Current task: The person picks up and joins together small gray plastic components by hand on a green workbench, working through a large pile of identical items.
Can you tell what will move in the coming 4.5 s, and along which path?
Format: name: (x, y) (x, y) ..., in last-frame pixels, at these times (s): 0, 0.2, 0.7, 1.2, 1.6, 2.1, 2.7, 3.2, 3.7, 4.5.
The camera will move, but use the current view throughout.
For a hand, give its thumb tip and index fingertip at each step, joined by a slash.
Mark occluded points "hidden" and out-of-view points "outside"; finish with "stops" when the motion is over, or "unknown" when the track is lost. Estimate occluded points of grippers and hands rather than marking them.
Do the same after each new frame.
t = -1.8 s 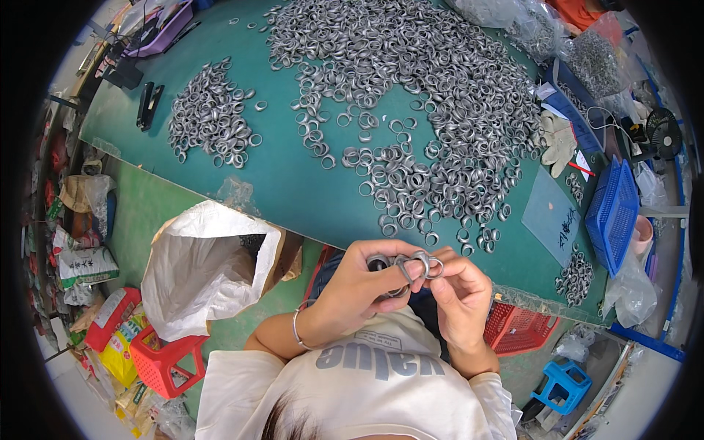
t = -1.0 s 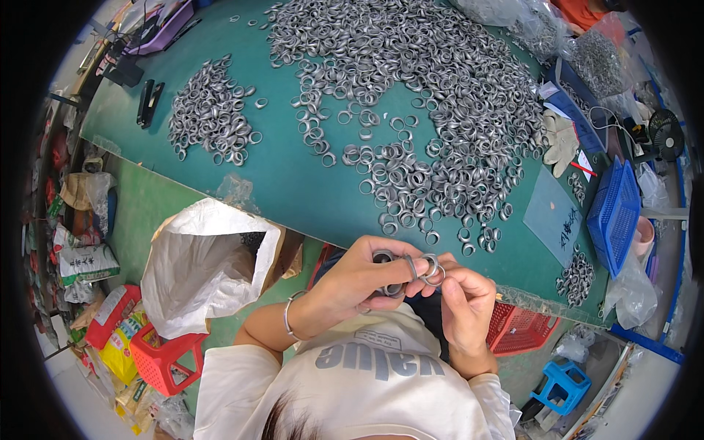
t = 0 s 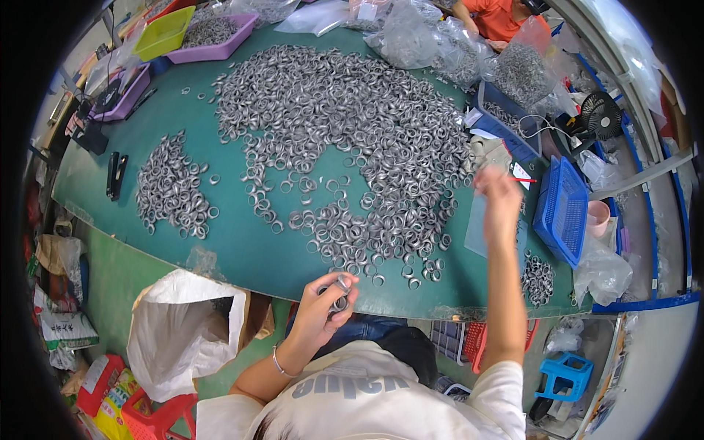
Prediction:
bunch of gray rings: (338, 296) (344, 295) (351, 310) (264, 267) (181, 191) hidden hidden hidden hidden hidden
bunch of gray rings: hidden hidden hidden hidden hidden hidden hidden hidden (392, 289) (362, 307)
left hand: (346, 281)/(354, 282) (353, 281)/(361, 281) (358, 287)/(361, 295) (256, 244)/(269, 247) (195, 190)/(191, 185) (203, 190)/(196, 181) (286, 163)/(270, 138) (337, 216)/(346, 197) (396, 311)/(395, 276) (373, 309)/(380, 296)
right hand: (488, 171)/(479, 177) (518, 135)/(514, 132) (355, 302)/(349, 281) (339, 304)/(337, 273) (352, 284)/(350, 268) (385, 277)/(400, 246) (384, 265)/(392, 234) (399, 251)/(395, 232) (399, 292)/(397, 280) (417, 265)/(419, 263)

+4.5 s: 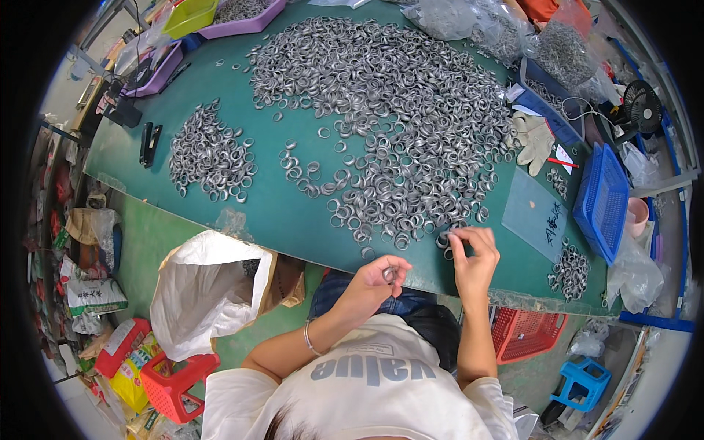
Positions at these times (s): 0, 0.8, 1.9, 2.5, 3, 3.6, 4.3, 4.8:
bunch of gray rings: (389, 275) (382, 271) (389, 266) (384, 273) (376, 263) (377, 262) (379, 273) (379, 272)
left hand: (400, 278)/(409, 265) (395, 270)/(403, 259) (398, 262)/(407, 254) (390, 266)/(402, 256) (393, 255)/(401, 252) (395, 255)/(401, 243) (392, 258)/(399, 248) (388, 253)/(395, 251)
right hand: (450, 237)/(452, 234) (419, 231)/(423, 228) (406, 261)/(406, 263) (424, 223)/(428, 218) (407, 256)/(405, 254) (419, 237)/(420, 237) (423, 235)/(420, 237) (415, 237)/(417, 222)

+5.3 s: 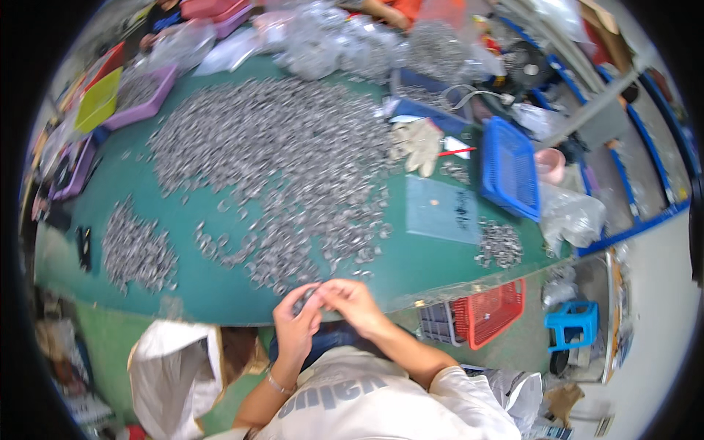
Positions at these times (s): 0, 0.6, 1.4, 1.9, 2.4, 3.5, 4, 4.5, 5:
bunch of gray rings: (301, 306) (311, 318) (307, 319) (305, 320) (306, 316) (283, 303) (126, 235) hidden hidden
gray ring: hidden hidden hidden hidden hidden (326, 290) (324, 285) (333, 277) hidden
left hand: (317, 298)/(317, 288) (310, 300)/(317, 291) (310, 306)/(321, 300) (303, 302)/(316, 298) (309, 299)/(317, 296) (293, 297)/(295, 287) (135, 227)/(133, 220) (183, 265)/(173, 246) (320, 311)/(329, 308)
right hand: (321, 292)/(313, 294) (326, 270)/(325, 262) (322, 270)/(312, 259) (330, 264)/(330, 260) (330, 301)/(331, 296) (326, 299)/(324, 285) (326, 292)/(327, 286) (338, 279)/(338, 280) (358, 286)/(359, 278)

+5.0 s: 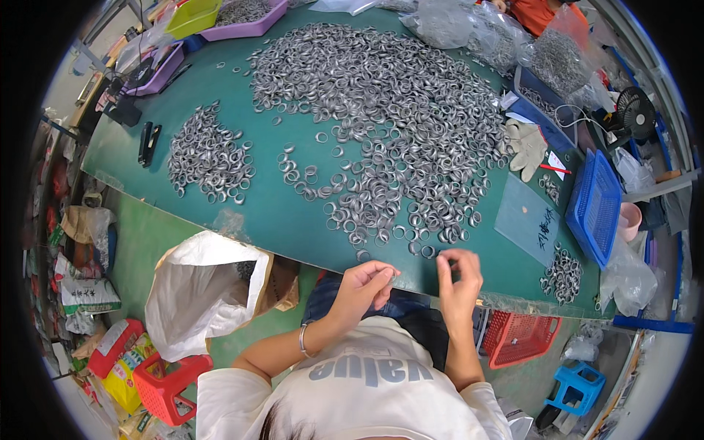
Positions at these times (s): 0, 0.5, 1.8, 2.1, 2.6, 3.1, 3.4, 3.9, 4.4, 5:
left hand: (388, 274)/(398, 274) (406, 280)/(415, 280) (411, 265)/(419, 265) (403, 265)/(414, 263) (407, 268)/(418, 261) (402, 265)/(415, 268) (407, 266)/(418, 262) (408, 259)/(418, 256) (413, 268)/(421, 265) (405, 271)/(414, 269)
right hand: (434, 262)/(438, 255) (410, 278)/(411, 268) (440, 256)/(437, 255) (455, 245)/(457, 242) (429, 263)/(432, 256) (452, 242)/(458, 236) (456, 243)/(460, 241) (446, 242)/(446, 239) (455, 247)/(457, 247) (441, 250)/(442, 248)

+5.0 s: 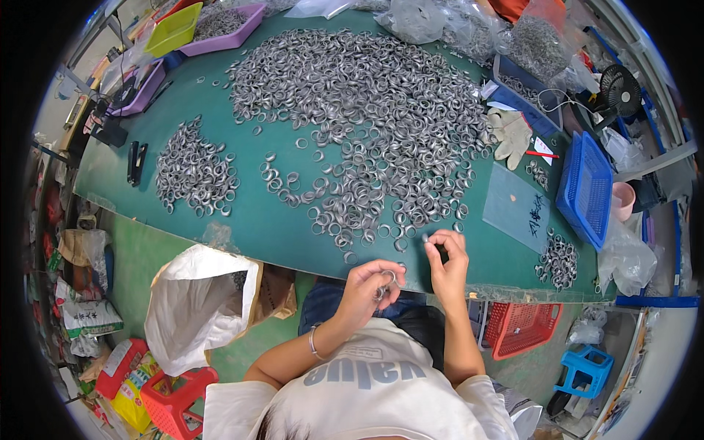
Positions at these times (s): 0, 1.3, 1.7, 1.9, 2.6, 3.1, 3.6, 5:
bunch of gray rings: (385, 285) (373, 282) (372, 278) (374, 288) (390, 290) (376, 278) (383, 280) (346, 256)
left hand: (391, 270)/(401, 267) (381, 263)/(389, 257) (379, 261)/(387, 261) (377, 259)/(390, 268) (397, 270)/(406, 268) (386, 259)/(392, 260) (390, 263)/(399, 257) (342, 241)/(354, 226)
right hand: (428, 246)/(428, 243) (402, 276)/(406, 261) (407, 271)/(408, 261) (406, 268)/(410, 260) (434, 223)/(436, 221) (410, 258)/(413, 253) (421, 250)/(416, 251) (416, 258)/(414, 254)

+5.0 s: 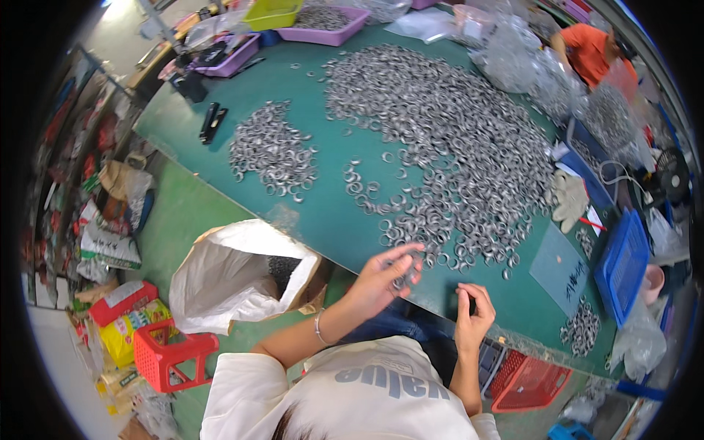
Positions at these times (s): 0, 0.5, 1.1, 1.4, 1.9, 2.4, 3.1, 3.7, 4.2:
bunch of gray rings: (405, 273) (259, 140) hidden hidden hidden hidden hidden hidden hidden
bunch of gray rings: hidden hidden hidden hidden (427, 287) (422, 299) (427, 304) (432, 308) (440, 310)
left hand: (407, 258)/(419, 247) (265, 140)/(264, 130) (373, 243)/(385, 227) (430, 309)/(443, 304) (439, 292)/(448, 288) (429, 285)/(442, 283) (428, 296)/(439, 291) (437, 299)/(448, 297) (439, 298)/(451, 305)
right hand: (464, 291)/(462, 287) (457, 289)/(457, 285) (473, 275)/(483, 264) (471, 271)/(476, 264) (482, 264)/(483, 260) (460, 290)/(464, 270) (482, 287)/(488, 284) (485, 277)/(488, 276) (457, 310)/(461, 307)

